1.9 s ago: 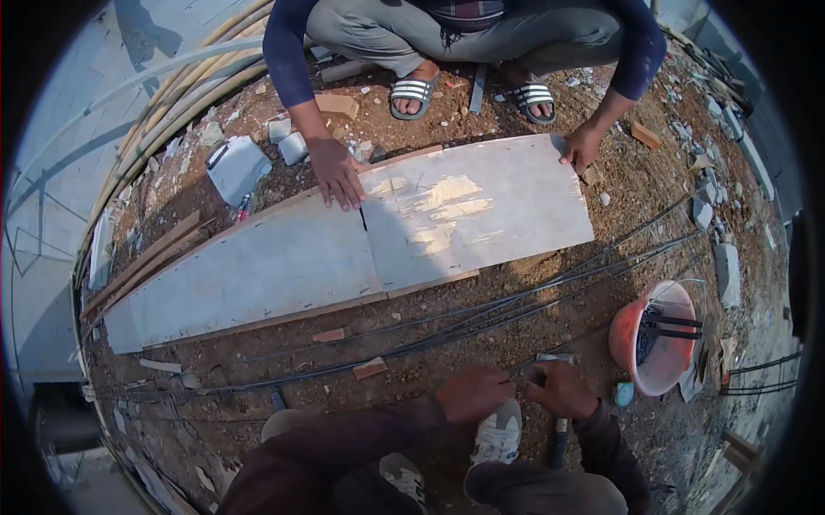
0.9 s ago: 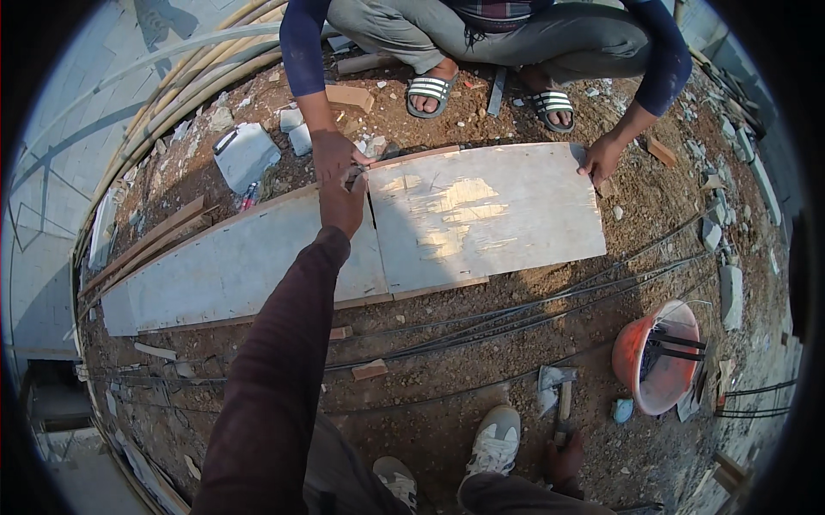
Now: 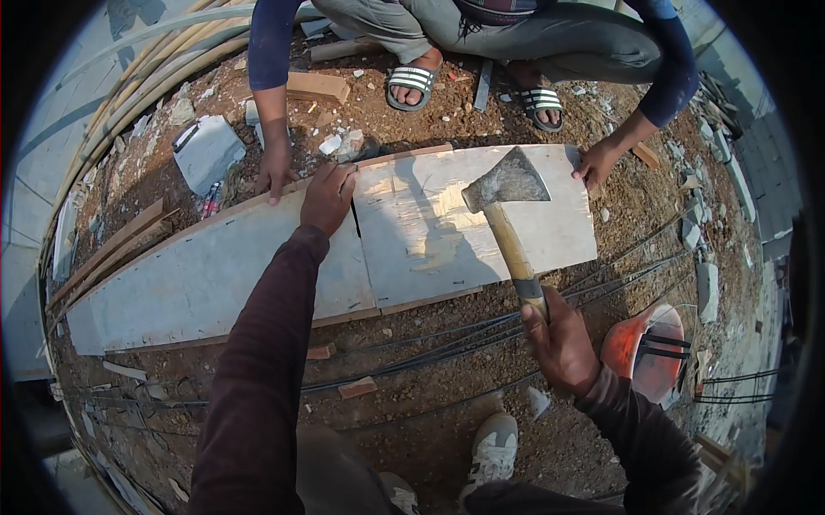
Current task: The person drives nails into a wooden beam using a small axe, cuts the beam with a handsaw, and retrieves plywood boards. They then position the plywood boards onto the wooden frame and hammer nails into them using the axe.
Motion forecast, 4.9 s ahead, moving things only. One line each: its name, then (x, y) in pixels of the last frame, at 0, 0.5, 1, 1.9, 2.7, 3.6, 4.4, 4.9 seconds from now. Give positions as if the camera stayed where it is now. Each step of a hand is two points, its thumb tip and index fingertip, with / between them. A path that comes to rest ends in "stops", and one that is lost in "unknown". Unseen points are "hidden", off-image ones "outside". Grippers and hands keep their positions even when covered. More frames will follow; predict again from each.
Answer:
small axe with wooden handle: (509, 241) (385, 204) (426, 210) (403, 201) (372, 214) (400, 204) (542, 406) (539, 410)
left hand: (355, 174)/(353, 166) (356, 176)/(355, 168) (353, 189)/(334, 161) (368, 231)/(315, 196) (340, 223)/(314, 200) unknown
right hand: (526, 304)/(531, 301) (395, 237)/(408, 234) (419, 258)/(427, 256) (390, 236)/(397, 234) (394, 232)/(406, 241) (381, 242)/(396, 252) (574, 433)/(588, 427) (624, 360)/(626, 364)

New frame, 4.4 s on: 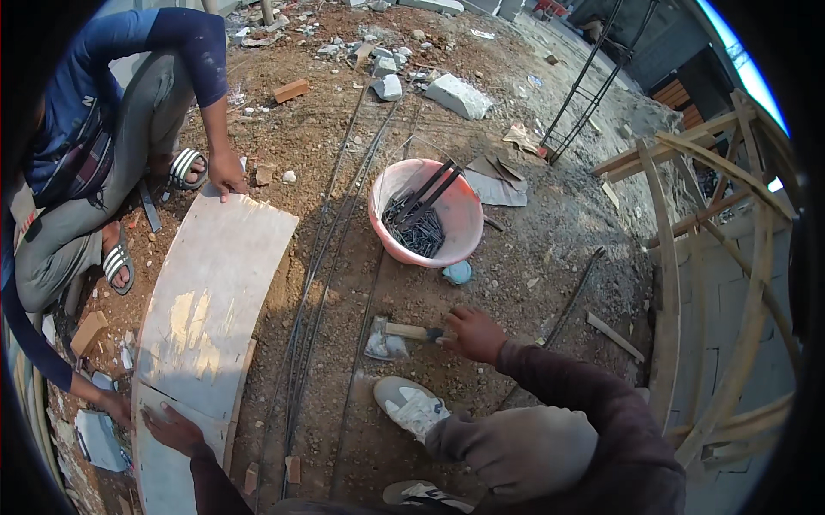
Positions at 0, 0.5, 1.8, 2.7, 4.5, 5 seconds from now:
small axe with wooden handle: (416, 332) (420, 335) (426, 323) (260, 295) (175, 313) (192, 304)
small metal nail: hidden hidden (147, 347) (151, 328) hidden hidden
left hand: (161, 402)/(145, 405) (161, 403)/(143, 408) (148, 335)/(148, 332) (152, 320)/(150, 321) (134, 336)/(147, 353) (135, 337)/(148, 352)
right hand: (440, 332)/(446, 315) (432, 229)/(439, 227) (425, 348)/(425, 324) (282, 317)/(281, 298) (181, 334)/(186, 317) (201, 337)/(216, 326)

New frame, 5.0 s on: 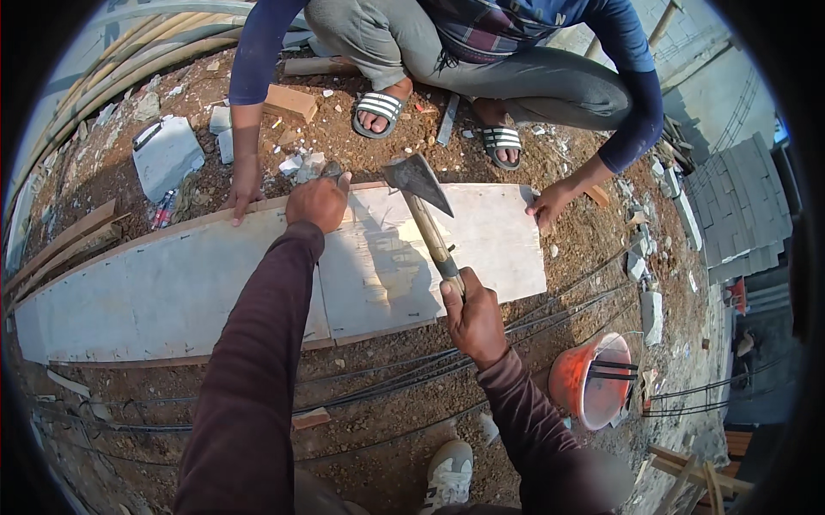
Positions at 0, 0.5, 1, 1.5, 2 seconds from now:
small axe with wooden handle: (431, 234) (509, 396) (497, 480) (498, 486) (490, 485)
left hand: (348, 175)/(330, 195) (392, 192)/(384, 179) (355, 171)/(349, 168) (592, 376)/(591, 371) (577, 388)/(571, 387)
right hand: (440, 279)/(453, 286) (533, 426)/(542, 426) (491, 504)/(486, 508) (489, 511)/(488, 513) (480, 512)/outside

